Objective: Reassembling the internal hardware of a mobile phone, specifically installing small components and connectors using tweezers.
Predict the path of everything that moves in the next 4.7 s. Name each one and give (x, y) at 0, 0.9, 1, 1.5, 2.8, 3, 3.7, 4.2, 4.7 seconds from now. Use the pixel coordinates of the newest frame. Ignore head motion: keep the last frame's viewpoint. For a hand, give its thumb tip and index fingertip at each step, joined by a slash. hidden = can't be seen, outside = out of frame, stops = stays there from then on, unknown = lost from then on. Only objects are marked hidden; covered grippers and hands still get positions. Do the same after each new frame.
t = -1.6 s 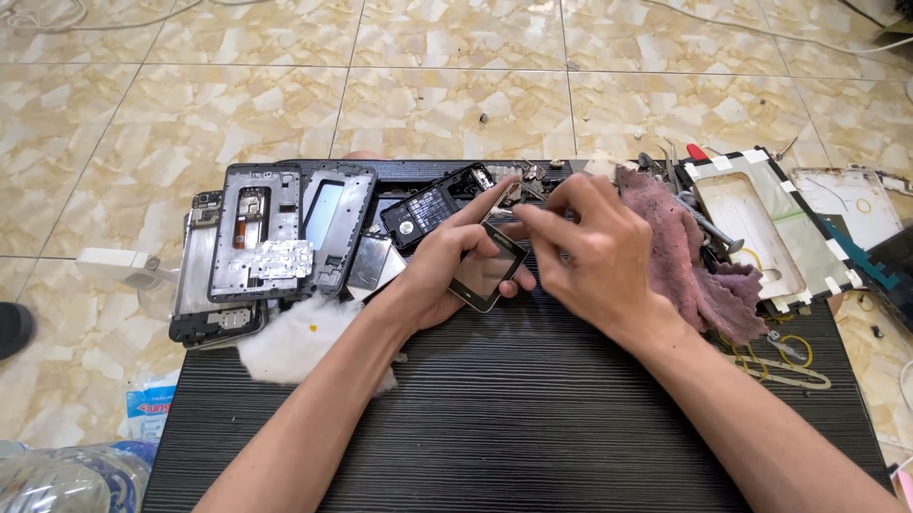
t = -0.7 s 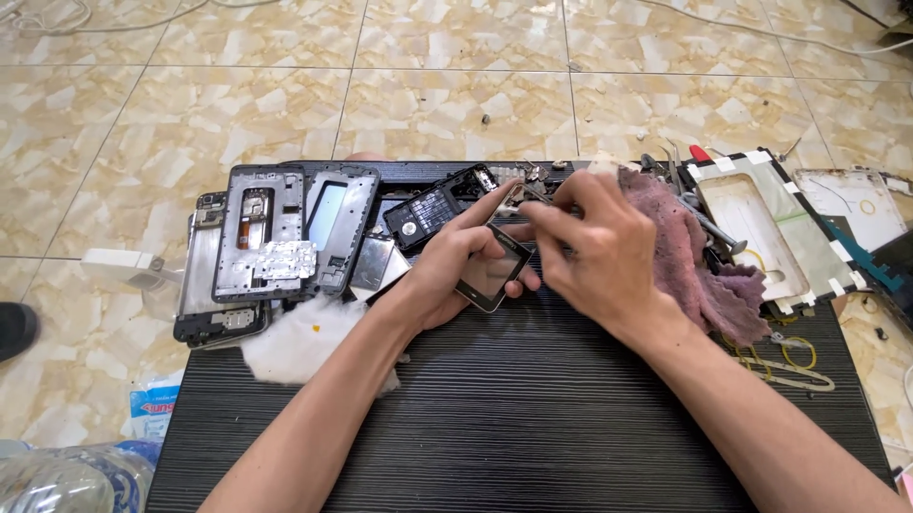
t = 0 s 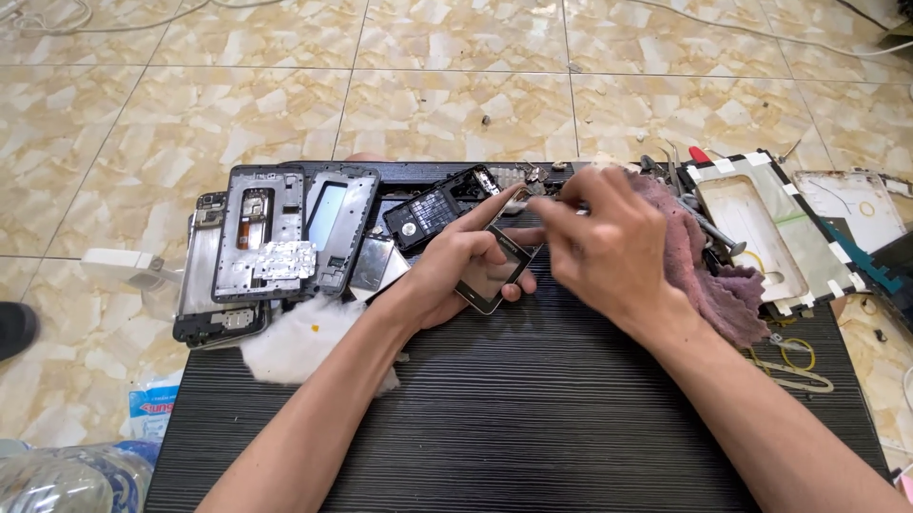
metal tweezers: (556, 208) (550, 214) (550, 214) (541, 222) (543, 227) (543, 220) stops
right hand: (551, 214)/(537, 209) (548, 215)/(530, 215) (547, 216)/(530, 214) (540, 216)/(521, 216) (542, 218)/(520, 225) (541, 214)/(521, 218) (538, 218)/(521, 213) (535, 215)/(518, 212) (535, 217)/(512, 216)

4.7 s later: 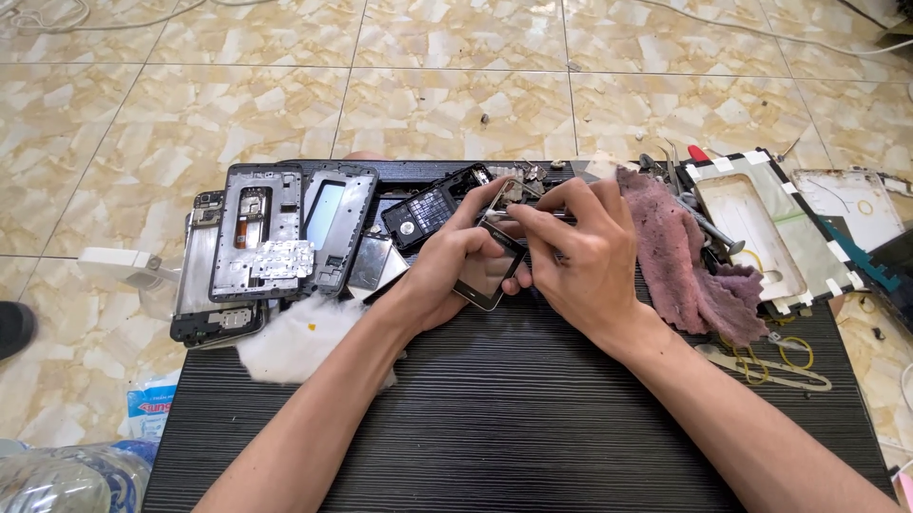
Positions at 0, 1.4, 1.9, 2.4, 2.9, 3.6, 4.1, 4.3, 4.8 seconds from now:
metal tweezers: (536, 215) (559, 202) (556, 204) (557, 203) (557, 203) (555, 203) (528, 232) (528, 233) (545, 213)
left hand: (496, 253)/(514, 178) (500, 255)/(521, 176) (503, 256)/(524, 183) (505, 251)/(523, 178) (506, 254)/(525, 180) (504, 256)/(524, 185) (486, 230)/(520, 180) (488, 226)/(522, 174) (485, 237)/(519, 176)
right hand: (534, 214)/(511, 212) (550, 203)/(536, 198) (544, 206)/(532, 201) (549, 205)/(535, 200) (547, 204)/(536, 201) (545, 207)/(529, 203) (520, 228)/(505, 228) (519, 230)/(503, 226) (538, 212)/(523, 208)

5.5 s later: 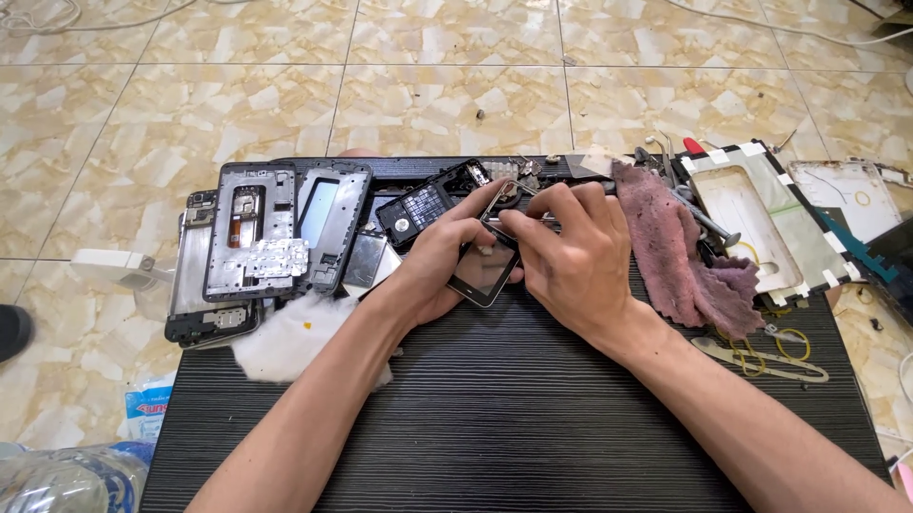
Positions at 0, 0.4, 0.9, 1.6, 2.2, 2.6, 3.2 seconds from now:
metal tweezers: (531, 218) (530, 213) (530, 208) (528, 213) (527, 215) (529, 208) (543, 197)
right hand: (525, 220)/(504, 218) (523, 212)/(504, 214) (520, 214)/(504, 208) (515, 213)/(502, 213) (514, 216)/(497, 213) (517, 210)/(502, 208) (524, 204)/(510, 200)

